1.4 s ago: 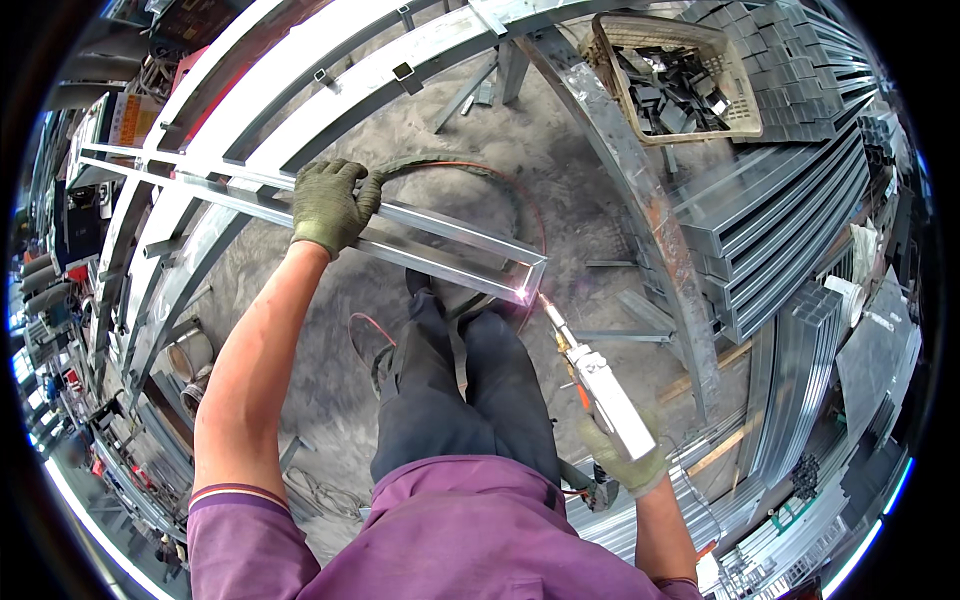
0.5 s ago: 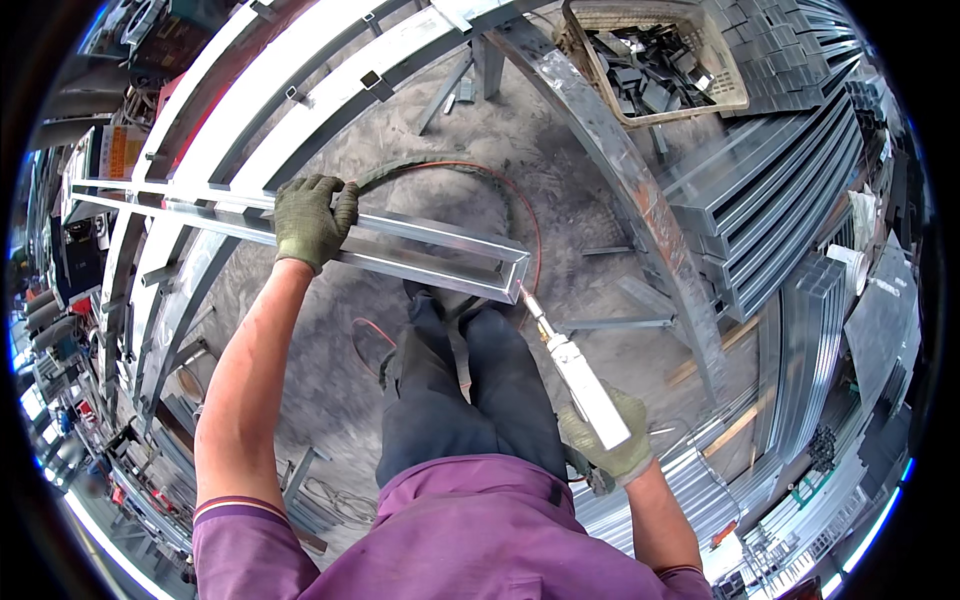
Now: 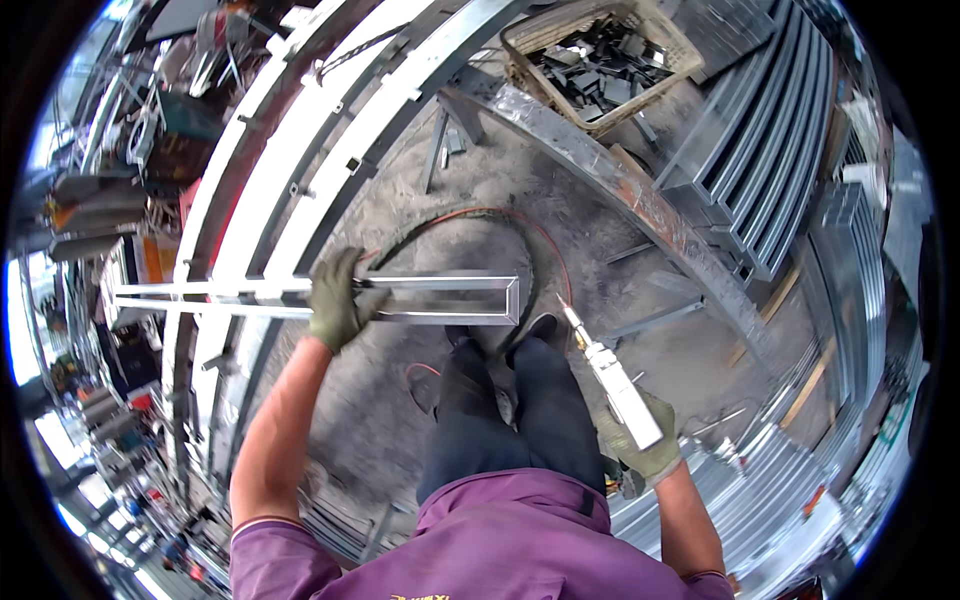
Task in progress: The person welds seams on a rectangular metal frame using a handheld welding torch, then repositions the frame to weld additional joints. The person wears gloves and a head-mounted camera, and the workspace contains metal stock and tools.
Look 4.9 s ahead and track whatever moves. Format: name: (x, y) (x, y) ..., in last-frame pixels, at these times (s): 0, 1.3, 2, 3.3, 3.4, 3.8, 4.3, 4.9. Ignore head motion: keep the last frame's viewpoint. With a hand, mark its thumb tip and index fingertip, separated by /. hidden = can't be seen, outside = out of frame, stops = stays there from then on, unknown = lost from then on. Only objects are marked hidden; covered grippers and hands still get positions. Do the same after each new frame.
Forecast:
long rectangular metal frame: (307, 298) (345, 255) (338, 257) stops
silver handheld welding torch: (617, 385) (584, 352) (576, 334) stops
left hand: (389, 299)/(366, 254) (370, 277)/(369, 220) (374, 279)/(369, 219) (365, 277)/(372, 217) (369, 279)/(372, 219) (369, 279)/(371, 218) (374, 280)/(372, 220) (366, 275)/(372, 218)
right hand: (598, 415)/(608, 403) (564, 389)/(571, 364) (559, 371)/(566, 351) (552, 375)/(557, 348) stops

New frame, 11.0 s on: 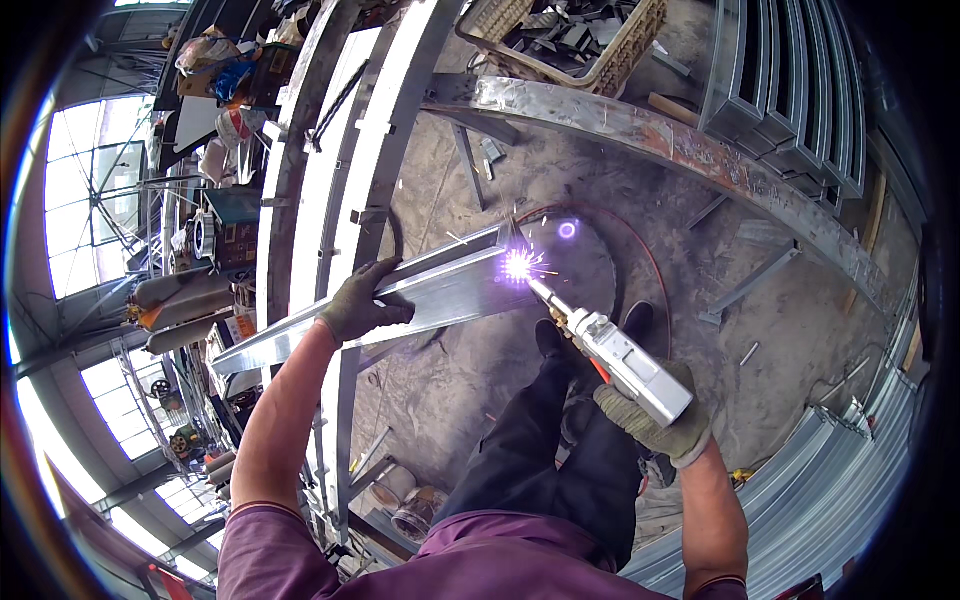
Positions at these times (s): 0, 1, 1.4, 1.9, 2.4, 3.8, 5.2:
right hand: (601, 407)/(605, 370) (599, 402)/(603, 370) (624, 400)/(614, 376) (605, 408)/(608, 375) (601, 407)/(605, 375) (607, 413)/(608, 380) (610, 411)/(609, 379)

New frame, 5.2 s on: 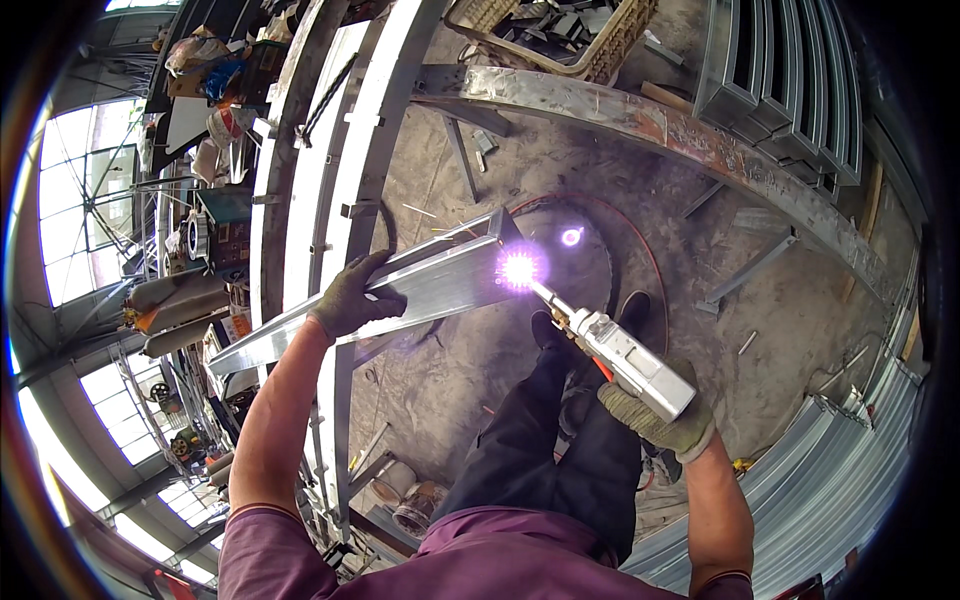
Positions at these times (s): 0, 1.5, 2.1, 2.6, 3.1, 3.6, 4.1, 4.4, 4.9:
silver handheld welding torch: (621, 354) (621, 359) (622, 360) (622, 363) (622, 365) (622, 367) (622, 370) (606, 379) (632, 386)
left hand: (396, 307)/(387, 251) (397, 309)/(387, 252) (397, 309)/(387, 251) (399, 309)/(388, 251) (396, 308)/(387, 251) (398, 309)/(388, 251) (402, 310)/(388, 252) (403, 310)/(389, 251) (417, 329)/(366, 264)
right hand: (608, 402)/(606, 370) (614, 404)/(609, 370) (629, 391)/(615, 371) (618, 405)/(609, 375) (609, 412)/(609, 377) (607, 411)/(611, 383) (607, 415)/(610, 386) (599, 414)/(605, 394) (619, 422)/(625, 399)

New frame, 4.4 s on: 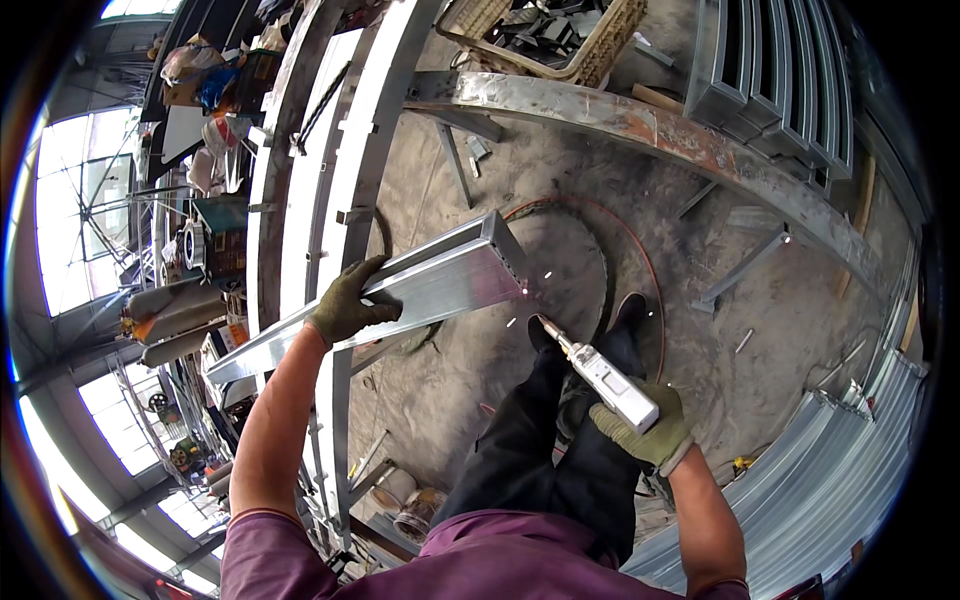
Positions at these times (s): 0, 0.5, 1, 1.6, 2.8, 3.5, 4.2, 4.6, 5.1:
silver handheld welding torch: (603, 378) (629, 384) (642, 363) (615, 313) (610, 312) (605, 321) stops
left hand: (399, 315)/(385, 257) (414, 334)/(362, 269) (408, 318)/(366, 268) (408, 316)/(376, 267) (424, 334)/(393, 268) stops
right hand: (596, 413)/(603, 393) (617, 421)/(622, 398) (620, 404)/(624, 384) (594, 364)/(598, 341) (587, 359)/(592, 334) (574, 365)/(578, 332) (573, 367)/(579, 342) stops

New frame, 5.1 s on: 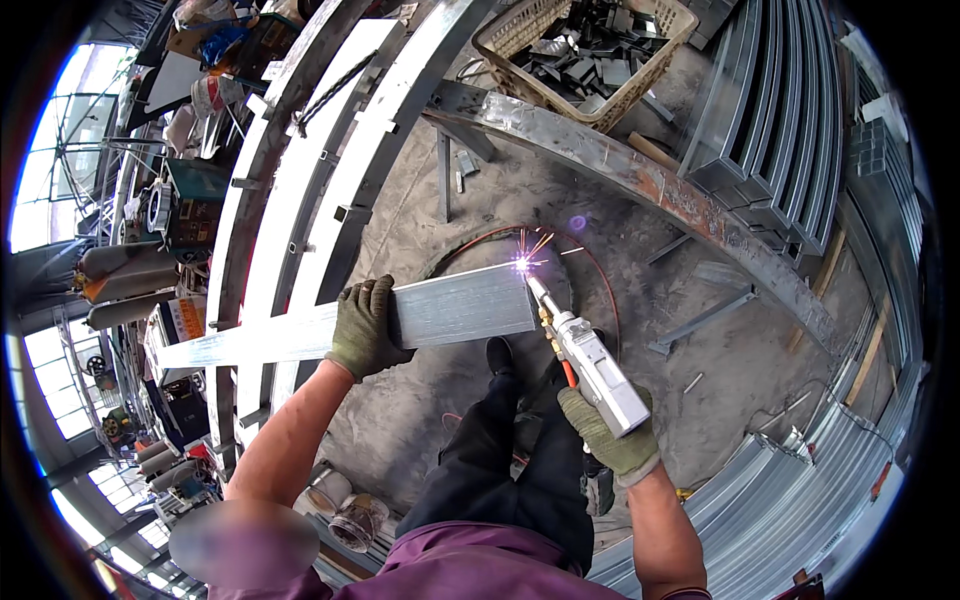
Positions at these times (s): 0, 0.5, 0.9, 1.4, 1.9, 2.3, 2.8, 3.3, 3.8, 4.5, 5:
right hand: (563, 400)/(572, 383) (562, 401)/(571, 383) (564, 399)/(572, 386) (562, 403)/(571, 383) (561, 400)/(571, 387) (561, 402)/(571, 388) (563, 403)/(574, 387) (568, 399)/(577, 378) (579, 400)/(589, 373) (566, 399)/(573, 374) (567, 397)/(575, 366)

